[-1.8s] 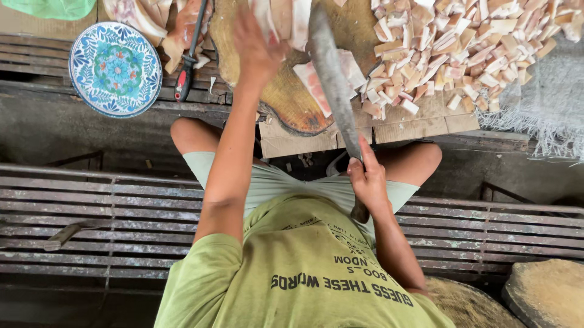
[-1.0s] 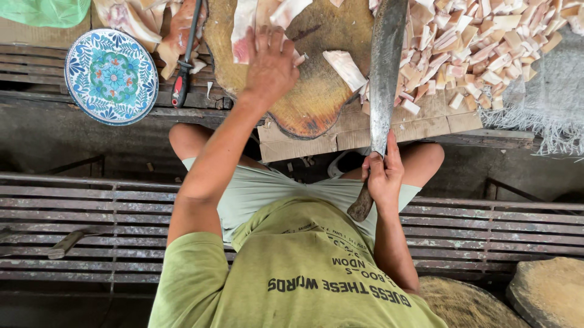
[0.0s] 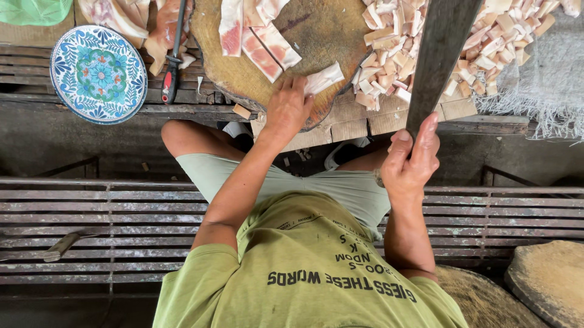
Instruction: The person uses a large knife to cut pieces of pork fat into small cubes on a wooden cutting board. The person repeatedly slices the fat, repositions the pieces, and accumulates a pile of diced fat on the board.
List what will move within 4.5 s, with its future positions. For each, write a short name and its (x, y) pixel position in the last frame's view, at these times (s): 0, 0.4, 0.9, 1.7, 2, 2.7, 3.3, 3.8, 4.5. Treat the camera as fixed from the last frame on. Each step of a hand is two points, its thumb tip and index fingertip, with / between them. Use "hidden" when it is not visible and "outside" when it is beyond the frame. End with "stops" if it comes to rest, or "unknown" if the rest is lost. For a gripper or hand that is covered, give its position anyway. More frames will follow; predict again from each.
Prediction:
large knife: (436, 64) (372, 57) (344, 62) (425, 64) (328, 68) (364, 56) (371, 63) (425, 58) (335, 63)
pale pink pork fat strip: (276, 45) (276, 45) (276, 45) (276, 45) (276, 45) (285, 54) (331, 67) (329, 77) (327, 78)
left hand: (309, 96)/(303, 81) (311, 93)/(305, 80) (314, 93)/(308, 79) (321, 90)/(312, 80) (318, 94)/(316, 80) (264, 53)/(278, 35) (323, 77)/(322, 54) (319, 95)/(319, 70) (314, 97)/(311, 76)
right hand: (400, 137)/(422, 115) (383, 134)/(393, 103) (365, 137)/(370, 104) (395, 143)/(419, 119) (357, 147)/(360, 115) (376, 136)/(384, 108) (377, 127)/(387, 98) (393, 132)/(413, 112) (364, 143)/(368, 112)

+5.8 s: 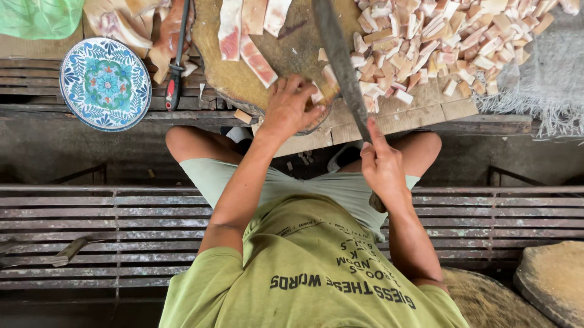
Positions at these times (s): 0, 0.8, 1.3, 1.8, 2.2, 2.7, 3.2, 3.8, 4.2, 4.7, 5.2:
large knife: (345, 73) (360, 71) (365, 73) (396, 64) (396, 68) (378, 67) (363, 69) (382, 72) (332, 73) (348, 68) (351, 65)
red-streaked pork fat strip: (258, 62) (258, 62) (319, 51) (324, 88) (312, 92) (307, 93) (304, 95) (304, 95) (310, 91) hidden hidden
pork fat strip with tan skin: (254, 16) (254, 16) (254, 16) (254, 16) (254, 16) (254, 16) (254, 16) (254, 16) (254, 16) (267, 8) (268, 12)
left hand: (318, 108)/(310, 90) (287, 93)/(272, 72) (303, 82)/(304, 63) (298, 111)/(310, 95) (293, 114)/(290, 89) (294, 112)/(292, 97) (296, 111)/(293, 97) (300, 111)/(294, 97) (289, 107)/(283, 94) (279, 41)/(251, 14) (258, 27)/(258, 18)
right hand: (365, 150)/(369, 121) (378, 141)/(383, 114) (377, 140)/(384, 114) (386, 146)/(401, 123) (390, 147)/(403, 123) (382, 147)/(393, 122) (374, 149)/(383, 126) (373, 152)/(384, 130) (362, 154)/(367, 124) (373, 145)/(379, 119) (373, 137)/(380, 112)

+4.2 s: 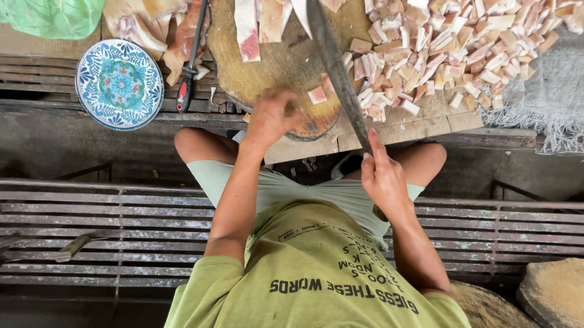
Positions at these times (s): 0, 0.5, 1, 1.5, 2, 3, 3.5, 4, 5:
large knife: (339, 77) (354, 73) (358, 70) (382, 71) (338, 72) (319, 85) (310, 91) (309, 107) (422, 70)
long pork fat strip with red tip: (247, 30) (247, 30) (247, 30) (247, 30) (247, 30) (247, 30) (247, 30) (243, 20) (313, 88)
pork fat strip with tan skin: (271, 21) (277, 13) (277, 17) (312, 91) (311, 94) (311, 100) (309, 104) (315, 87) hidden
left hand: (296, 110)/(290, 97) (287, 45)/(260, 18) (268, 31)/(267, 22) (298, 96)/(295, 84) (298, 99)/(296, 88) (302, 96)/(299, 94) (304, 100)/(302, 96) (263, 54)/(239, 36) (294, 119)/(298, 95)
right hand: (367, 159)/(372, 129) (378, 149)/(384, 124) (378, 142)/(385, 117) (391, 143)/(402, 116) (367, 151)/(370, 125) (356, 156)/(356, 127) (352, 163)/(350, 135) (360, 168)/(358, 143) (401, 149)/(417, 127)

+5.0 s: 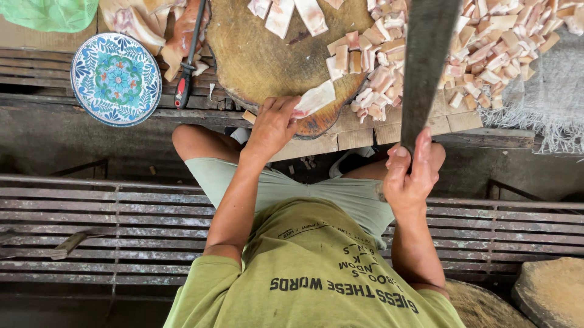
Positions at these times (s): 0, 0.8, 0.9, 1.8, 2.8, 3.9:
large knife: (422, 73) (323, 83) (344, 70) (310, 85) (308, 93) (365, 58)
long pork fat strip with red tip: (314, 98) (307, 105) (307, 103) (305, 107) (303, 108) hidden
left hand: (292, 120)/(296, 97) (295, 123)/(289, 108) (295, 122)/(289, 108) (303, 119)/(296, 106) (303, 126)/(295, 107) (303, 1)/outside
right hand: (400, 152)/(416, 131) (361, 158)/(361, 130) (371, 156)/(377, 129) (353, 160)/(350, 133) (352, 168)/(350, 141) (383, 138)/(391, 113)

